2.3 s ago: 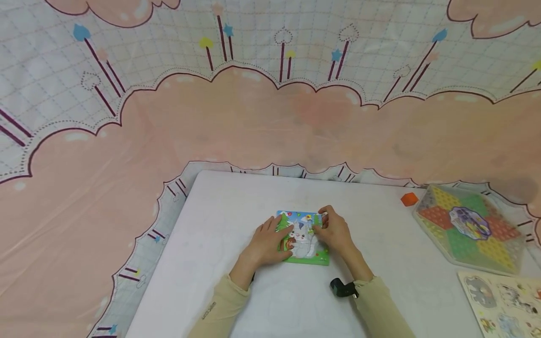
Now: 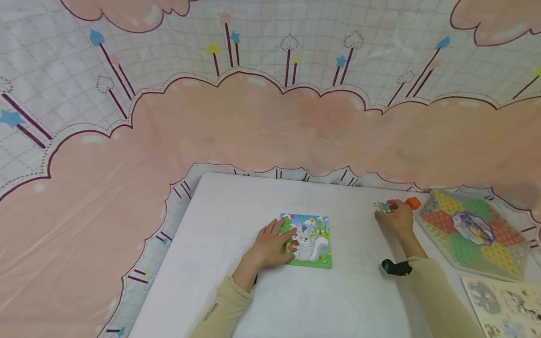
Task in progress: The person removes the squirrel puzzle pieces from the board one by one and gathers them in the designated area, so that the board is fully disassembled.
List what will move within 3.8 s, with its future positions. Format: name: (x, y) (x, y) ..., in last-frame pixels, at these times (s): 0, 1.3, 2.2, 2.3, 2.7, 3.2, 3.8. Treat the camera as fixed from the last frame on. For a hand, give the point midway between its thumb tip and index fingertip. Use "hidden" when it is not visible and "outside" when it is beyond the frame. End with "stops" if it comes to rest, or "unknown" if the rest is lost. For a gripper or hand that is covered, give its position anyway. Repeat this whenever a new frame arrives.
right hand: (376, 208) (378, 208) (324, 230) (321, 234) (317, 240) stops

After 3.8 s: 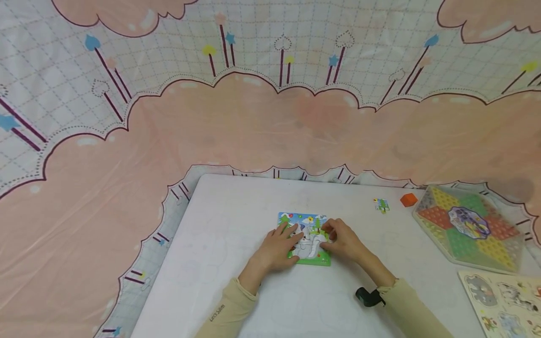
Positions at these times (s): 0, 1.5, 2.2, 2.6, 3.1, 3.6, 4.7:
puzzle piece with squirrel tail top: (320, 237) (378, 215) (386, 218) (385, 217) stops
right hand: (316, 238) (380, 214) (387, 219) (386, 218) (379, 220) (379, 220) (373, 217)

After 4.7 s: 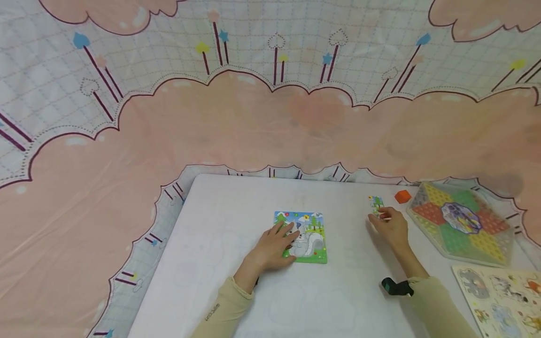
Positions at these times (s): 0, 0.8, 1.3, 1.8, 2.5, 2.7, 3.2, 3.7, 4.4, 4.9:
puzzle piece with tail base and grass: (316, 251) (316, 251) (315, 249) (315, 248) (316, 247) (316, 247) (315, 244) (332, 238) (367, 230) (382, 228)
right hand: (368, 214) (315, 241) (310, 248) (309, 247) (309, 246) (308, 246) (311, 240) (330, 232) (364, 225) (380, 225)

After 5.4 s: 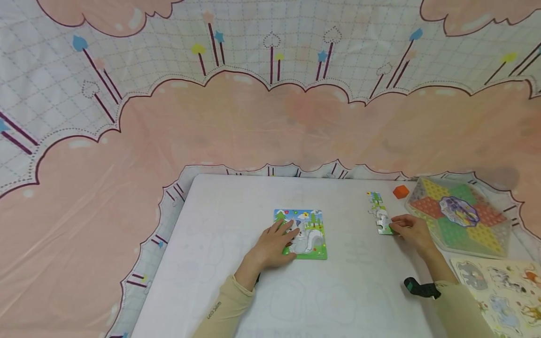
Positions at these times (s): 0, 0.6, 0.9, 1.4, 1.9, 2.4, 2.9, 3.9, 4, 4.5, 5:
right hand: (385, 223) (383, 223) (377, 227) (378, 227) (377, 223) (337, 217) (306, 221) (297, 222) (297, 222) (297, 220) (296, 217)

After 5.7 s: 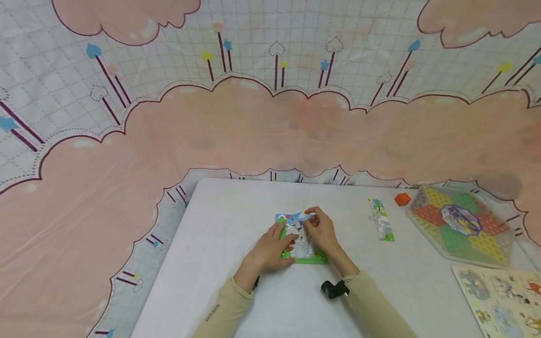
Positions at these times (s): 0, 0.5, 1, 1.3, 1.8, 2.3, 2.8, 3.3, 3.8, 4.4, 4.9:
puzzle piece with squirrel ears: (303, 217) (302, 217) (300, 218) (307, 215) (314, 216) (316, 218) (324, 212) (351, 201) (357, 203) (359, 203) (362, 204)
right hand: (299, 218) (300, 215) (301, 218) (303, 218) (308, 220) (311, 221) (321, 216) (349, 204) (352, 208) (352, 208) (341, 218)

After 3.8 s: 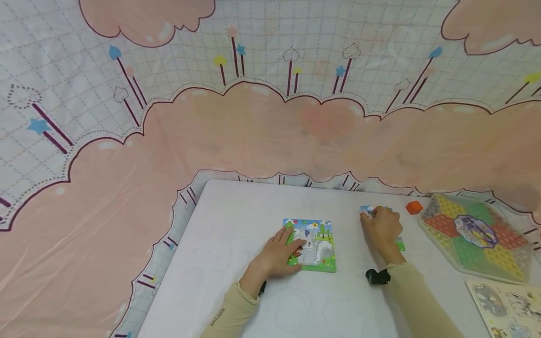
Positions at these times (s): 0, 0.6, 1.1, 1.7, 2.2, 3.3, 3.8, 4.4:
right hand: (362, 214) (362, 215) (350, 224) (349, 222) (348, 221) stops

